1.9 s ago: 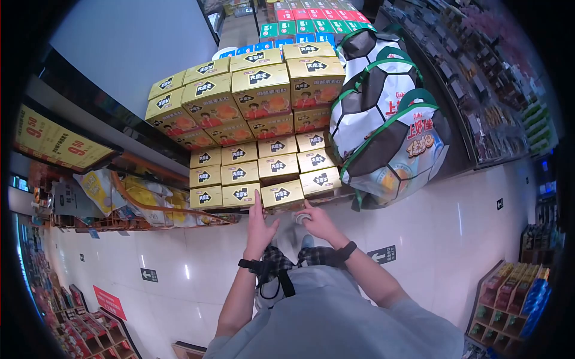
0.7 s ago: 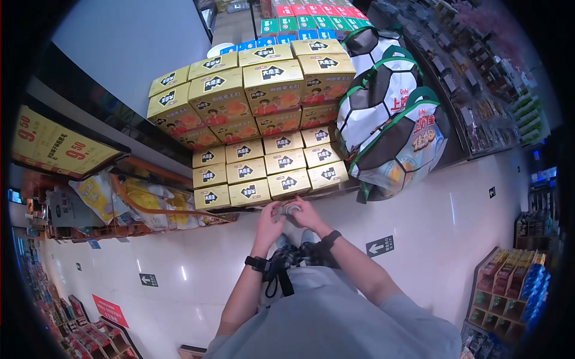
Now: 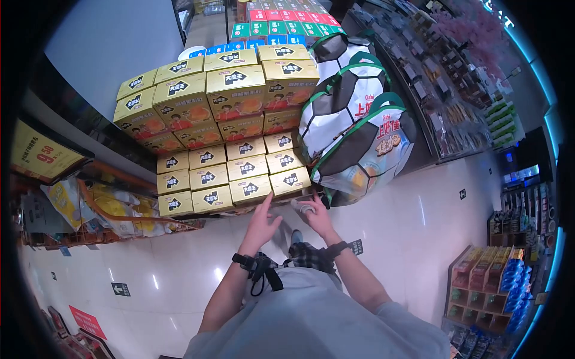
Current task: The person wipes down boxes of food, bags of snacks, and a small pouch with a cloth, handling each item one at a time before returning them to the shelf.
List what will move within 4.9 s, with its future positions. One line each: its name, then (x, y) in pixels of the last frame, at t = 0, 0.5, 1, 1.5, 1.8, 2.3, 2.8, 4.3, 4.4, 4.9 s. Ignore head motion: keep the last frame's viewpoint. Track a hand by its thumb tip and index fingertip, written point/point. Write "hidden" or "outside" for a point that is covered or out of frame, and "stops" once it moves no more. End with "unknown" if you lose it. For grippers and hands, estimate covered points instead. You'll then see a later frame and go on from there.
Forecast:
gold snack box: (290, 181) (295, 192) (295, 200) (303, 211) (305, 237) (299, 253) (277, 254) (284, 255) (287, 254) (297, 247)
gray cleaning cloth: (303, 207) (310, 212) (310, 220) (323, 243) (327, 272) (324, 274) (343, 258) (320, 256) (309, 263) (338, 232)
left hand: (281, 218)/(271, 193) (295, 219)/(272, 200) (291, 226)/(277, 207) (298, 246)/(272, 217) (268, 260)/(254, 232) (275, 274)/(254, 237) (235, 265)/(267, 245) (246, 269)/(272, 246) (258, 265)/(276, 241) (289, 272)/(273, 231)
right hand: (306, 212)/(299, 204) (313, 216)/(305, 208) (314, 221)/(307, 214) (326, 249)/(316, 237) (327, 276)/(325, 270) (332, 270)/(327, 257) (350, 263)/(354, 246) (337, 278)/(310, 270) (325, 286)/(295, 282) (335, 242)/(328, 220)

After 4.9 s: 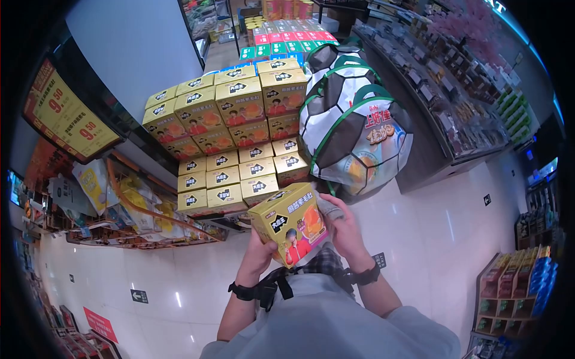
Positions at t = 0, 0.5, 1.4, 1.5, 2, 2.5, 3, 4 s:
gold snack box: (289, 225) (293, 220) (301, 218) (290, 230) (287, 233) (256, 224) (259, 236) (265, 237)
gray cleaning cloth: (329, 211) (327, 204) (288, 236) (299, 225) (328, 209) (294, 245) (308, 221) (285, 234)
left hand: (275, 241)/(268, 211) (298, 242)/(275, 213) (295, 250)/(277, 223) (296, 250)/(276, 221) (281, 253)/(270, 227) (234, 230)/(253, 217) (224, 240)/(242, 225) (235, 241)/(261, 220)
right hand: (326, 221)/(318, 198) (338, 222)/(326, 194) (313, 254)/(281, 247) (320, 237)/(295, 225) (336, 214)/(331, 195) (313, 260)/(284, 256) (315, 233)/(301, 213) (292, 252)/(274, 236)

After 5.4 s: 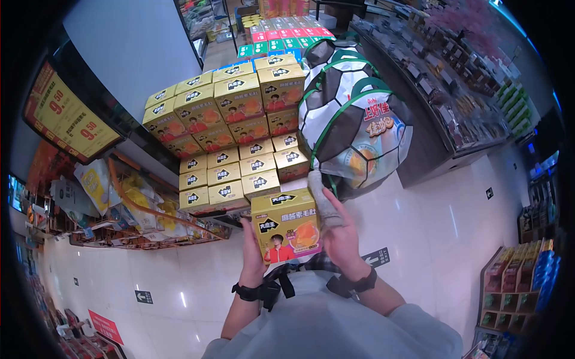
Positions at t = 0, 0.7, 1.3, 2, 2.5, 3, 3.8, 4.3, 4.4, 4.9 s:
gold snack box: (287, 227) (253, 224) (255, 216) (265, 206) (272, 204) (271, 204) (307, 199) (303, 173) (302, 172) (295, 171)
gray cleaning cloth: (323, 201) (285, 243) (281, 238) (289, 225) (276, 240) (311, 228) (321, 214) (313, 196) (311, 194) (313, 206)
left hand: (248, 221)/(264, 210) (226, 221)/(252, 207) (229, 223)/(255, 211) (238, 219)/(261, 208) (248, 220)/(269, 210) (255, 217)/(266, 207) (294, 214)/(287, 188) (301, 203)/(292, 186) (300, 200)/(291, 186) (312, 214)/(301, 196)
right hand: (324, 223)/(324, 190) (315, 255)/(276, 252) (306, 250)/(273, 249) (293, 253)/(275, 242) (295, 263)/(269, 261) (318, 238)/(304, 225) (322, 214)/(317, 205) (316, 196)/(312, 192) (314, 195)/(309, 192) (320, 205)/(311, 202)

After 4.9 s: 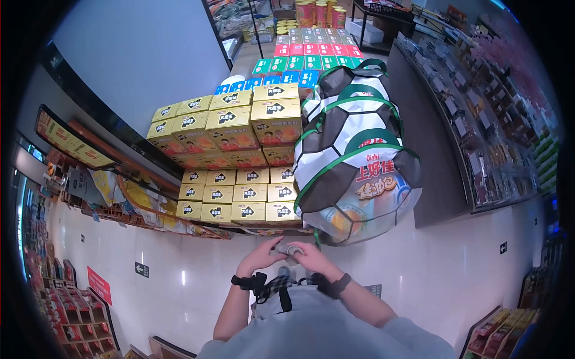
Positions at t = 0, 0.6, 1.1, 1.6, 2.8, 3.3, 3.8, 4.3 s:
gold snack box: (231, 127) (231, 127) (231, 127) (232, 132) (216, 193) (222, 192) (214, 199) (218, 196)
gray cleaning cloth: (288, 250) (269, 222) (242, 170) (234, 156) (230, 200) (184, 207) (204, 177) (202, 189)
left hand: (285, 257)/(282, 236) (249, 216)/(250, 199) (210, 163)/(200, 135) (208, 162)/(204, 136) (175, 188)/(200, 178) (183, 191)/(209, 183) (176, 192)/(196, 186) (182, 190)/(209, 183)
right hand: (293, 253)/(287, 246) (276, 217)/(272, 207) (243, 176)/(244, 163) (237, 161)/(237, 147) (238, 193)/(228, 175) (202, 222)/(180, 207) (211, 208)/(187, 186) (214, 213)/(191, 194)

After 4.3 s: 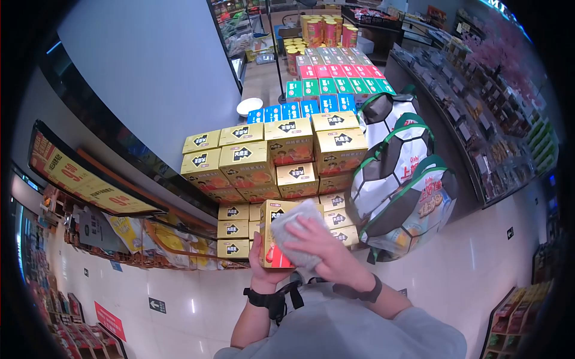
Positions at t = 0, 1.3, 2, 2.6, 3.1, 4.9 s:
gold snack box: (287, 234) (302, 239) (290, 236) (281, 233) (289, 234) (288, 241)
gray cleaning cloth: (299, 235) (325, 228) (308, 255) (316, 238) (327, 217) (281, 245)
left hand: (251, 235)/(283, 223) (274, 242)/(294, 227) (267, 240)/(290, 235) (255, 232)/(276, 223) (237, 231)/(274, 214) (248, 235)/(270, 217)
right hand: (316, 257)/(288, 242) (328, 232)/(316, 217) (341, 267)/(301, 266) (329, 252)/(307, 241) (330, 225)/(323, 207) (309, 267)/(271, 260)

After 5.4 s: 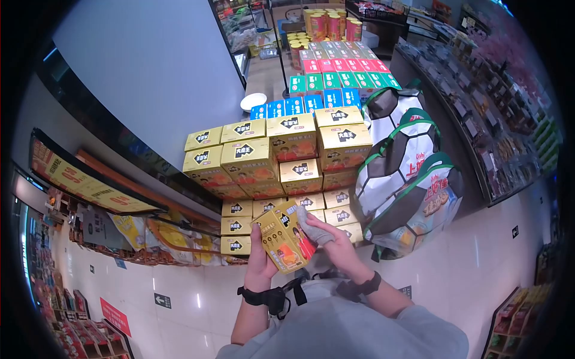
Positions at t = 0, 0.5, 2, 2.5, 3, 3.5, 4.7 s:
gold snack box: (287, 237) (307, 225) (272, 225) (294, 227) (292, 227) (280, 208) (313, 203)
gray cleaning cloth: (313, 228) (335, 227) (325, 236) (304, 235) (324, 211) (294, 232) (337, 230)
left hand: (251, 222)/(277, 213) (288, 233)/(290, 219) (264, 233)/(262, 219) (296, 243)/(269, 218) (290, 244)/(269, 222) (261, 223)/(286, 219) (307, 218)/(281, 191)
right hand: (316, 241)/(304, 222) (326, 232)/(318, 214) (346, 250)/(319, 234) (323, 257)/(293, 250) (345, 228)/(321, 210) (310, 257)/(287, 245) (342, 227)/(330, 217)

